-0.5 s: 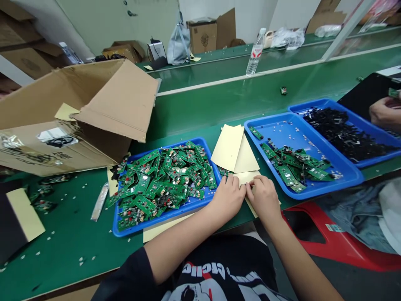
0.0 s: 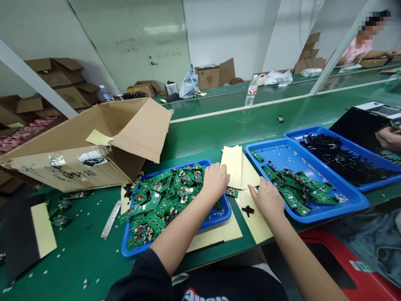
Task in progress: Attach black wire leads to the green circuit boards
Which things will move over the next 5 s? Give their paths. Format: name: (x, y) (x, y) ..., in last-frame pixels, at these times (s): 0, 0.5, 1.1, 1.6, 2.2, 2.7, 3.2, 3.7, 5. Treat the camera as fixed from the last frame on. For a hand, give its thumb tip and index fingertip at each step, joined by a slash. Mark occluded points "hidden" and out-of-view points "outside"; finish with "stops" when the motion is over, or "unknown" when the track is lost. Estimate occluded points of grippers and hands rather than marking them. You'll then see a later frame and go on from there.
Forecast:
black foam sheet with yellow backing: (232, 166) (221, 152) (214, 146) (216, 163) (239, 169) (243, 174) stops
black foam sheet with yellow backing: (249, 173) (241, 167) (238, 147) (251, 175) (256, 184) (256, 184) (256, 184) (256, 184) hidden
left hand: (230, 179)/(227, 173) (210, 157)/(209, 156) (206, 159)/(210, 162) (224, 168)/(228, 172) (220, 193)/(223, 189) (176, 260)/(178, 256) (166, 287)/(170, 264) (167, 284)/(171, 273) (158, 274)/(161, 286)
right hand: (250, 186)/(259, 182) (248, 182)/(254, 180) (247, 175)/(249, 179) (227, 173)/(226, 173) (245, 164)/(247, 163) (224, 232)/(221, 233) (196, 280)/(183, 271) (239, 250)/(226, 238) (169, 278)/(166, 278)

